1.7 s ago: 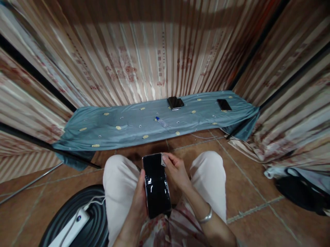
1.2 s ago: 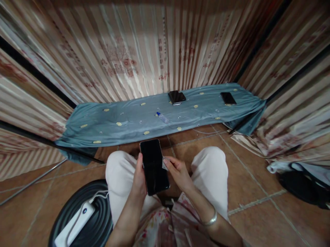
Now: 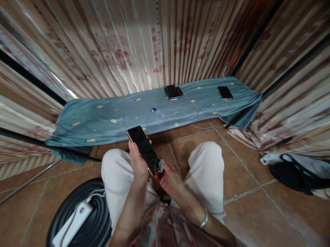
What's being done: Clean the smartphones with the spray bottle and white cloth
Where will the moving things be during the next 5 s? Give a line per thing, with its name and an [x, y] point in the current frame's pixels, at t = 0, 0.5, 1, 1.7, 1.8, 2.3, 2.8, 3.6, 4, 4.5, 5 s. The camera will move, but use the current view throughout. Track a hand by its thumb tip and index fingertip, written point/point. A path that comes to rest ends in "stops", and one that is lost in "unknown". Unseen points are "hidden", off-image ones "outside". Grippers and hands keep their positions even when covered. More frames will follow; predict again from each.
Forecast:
smartphone with brown checkered back: [144, 150] [142, 149] [138, 150] [150, 154] [151, 154] [156, 181] [159, 179] [158, 179] [155, 173] [152, 168] [146, 159]
small white cloth: [158, 173] [154, 174] [149, 183] [146, 177] [146, 175] [145, 160] [163, 143] [165, 149] [161, 150] [161, 158] [160, 171]
left hand: [133, 142]/[136, 134] [136, 145]/[132, 135] [130, 144]/[125, 135] [131, 149]/[145, 142] [132, 150]/[147, 143] [141, 156]/[156, 150] [150, 162]/[164, 159] [150, 163]/[160, 158] [145, 158]/[156, 158] [141, 154]/[156, 152] [135, 148]/[147, 143]

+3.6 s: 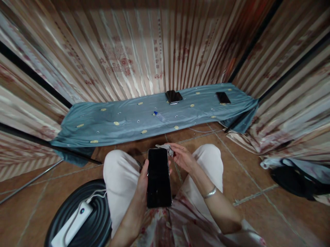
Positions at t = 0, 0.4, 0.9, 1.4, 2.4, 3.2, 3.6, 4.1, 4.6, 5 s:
smartphone with brown checkered back: [159, 178] [156, 172] [153, 167] [147, 158] [152, 157] [162, 163] [166, 154] [164, 154] [165, 161] [164, 161]
small white cloth: [166, 148] [162, 150] [162, 157] [160, 169] [159, 178] hidden hidden hidden [169, 136] [166, 136]
left hand: [151, 161]/[161, 158] [147, 158]/[157, 157] [143, 153]/[157, 152] [137, 148]/[148, 143] [138, 146]/[151, 140] [151, 149]/[162, 146] [166, 160]/[156, 148] [167, 162]/[156, 149] [165, 166]/[163, 155] [163, 164]/[165, 155]
right hand: [170, 147]/[166, 144] [167, 153]/[163, 149] [165, 160]/[161, 156] [165, 171]/[160, 168] [160, 173]/[161, 162] [170, 163]/[169, 160] [171, 157]/[168, 153] [170, 162]/[164, 153] [170, 153]/[168, 138] [168, 154]/[167, 139]

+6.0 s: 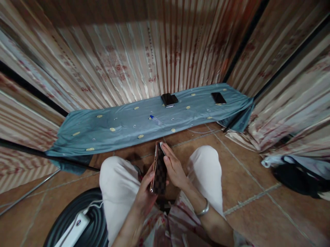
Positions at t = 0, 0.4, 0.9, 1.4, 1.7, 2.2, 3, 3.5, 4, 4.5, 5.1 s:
smartphone with brown checkered back: [159, 169] [160, 167] [153, 158] [148, 156] [148, 158] [159, 170] [156, 165] [158, 169] [157, 168] [159, 170] [152, 165]
small white cloth: [161, 145] [162, 145] [150, 160] [148, 171] [149, 166] [155, 138] [161, 150] [160, 148] [163, 149] [160, 150] [153, 161]
left hand: [156, 171]/[159, 161] [156, 170]/[159, 161] [150, 162]/[155, 159] [147, 158]/[148, 153] [150, 162]/[147, 154] [158, 173]/[156, 161] [153, 168]/[155, 159] [155, 171]/[157, 161] [152, 171]/[155, 161] [156, 172]/[158, 162] [150, 167]/[152, 160]
right hand: [165, 158]/[161, 145] [168, 162]/[160, 145] [161, 180]/[151, 162] [161, 191]/[148, 176] [161, 184]/[151, 168] [165, 154]/[156, 138] [165, 160]/[158, 147] [167, 156]/[157, 145] [169, 157]/[160, 150] [165, 155]/[156, 149] [160, 171]/[149, 157]

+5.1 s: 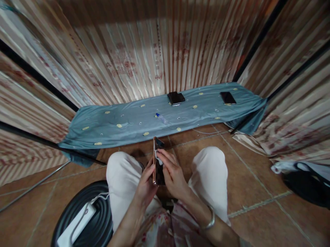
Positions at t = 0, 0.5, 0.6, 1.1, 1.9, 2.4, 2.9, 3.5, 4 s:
smartphone with brown checkered back: [158, 163] [160, 168] [161, 168] [160, 164] [159, 157] [165, 159] [168, 154] [172, 155] [168, 160]
small white cloth: [158, 158] [154, 145] [157, 142] [167, 146] [164, 153] [169, 157] [175, 156] [186, 155] [168, 153]
left hand: [156, 164]/[158, 157] [160, 169]/[156, 157] [160, 171]/[157, 157] [158, 169]/[158, 155] [159, 161]/[158, 153] [170, 164]/[166, 157] [174, 158]/[169, 146] [176, 160]/[173, 151] [170, 162]/[172, 157]
right hand: [165, 168]/[155, 154] [163, 154]/[151, 145] [165, 149]/[152, 140] [167, 151]/[163, 146] [164, 157]/[160, 156] [170, 159]/[163, 158] [178, 161]/[170, 161] [188, 159]/[183, 153] [176, 162]/[165, 152]

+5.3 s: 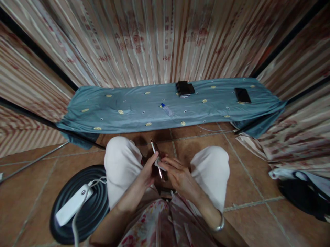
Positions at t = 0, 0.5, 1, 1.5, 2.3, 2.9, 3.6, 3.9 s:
smartphone with brown checkered back: [158, 161] [153, 156] [155, 155] [155, 152] [160, 165] [156, 157] [161, 157] [156, 158]
small white cloth: [159, 163] [156, 170] [158, 160] [157, 171] [160, 151] [166, 166] [174, 183] [168, 185]
left hand: [159, 151]/[163, 155] [154, 149]/[160, 150] [155, 146]/[164, 150] [150, 140]/[161, 146] [162, 154]/[167, 155] [163, 152]/[164, 150] [143, 147]/[154, 142] [141, 144]/[162, 140]
right hand: [169, 170]/[155, 163] [166, 174]/[153, 165] [165, 168]/[153, 157] [168, 182]/[157, 171] [168, 164]/[156, 151] [159, 181]/[160, 161] [179, 168]/[169, 160] [173, 170]/[164, 165]

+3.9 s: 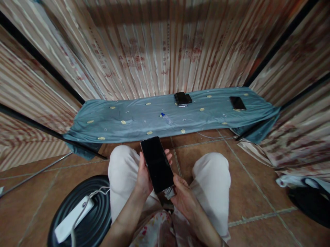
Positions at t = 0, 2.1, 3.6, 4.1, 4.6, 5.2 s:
smartphone with brown checkered back: [157, 165] [162, 179] [155, 160] [152, 155] [155, 157] [157, 154]
small white cloth: [170, 192] [161, 149] [169, 177] [167, 177] [165, 182] [178, 173]
left hand: [143, 152]/[163, 147] [158, 161]/[169, 166] [145, 146]/[159, 144] [143, 145]/[147, 141] [150, 148]/[144, 140] [150, 151]/[148, 147]
right hand: [174, 176]/[165, 172] [167, 156]/[158, 150] [170, 177]/[165, 166] [167, 176]/[165, 165] [163, 179]/[161, 169] [173, 171]/[173, 164]

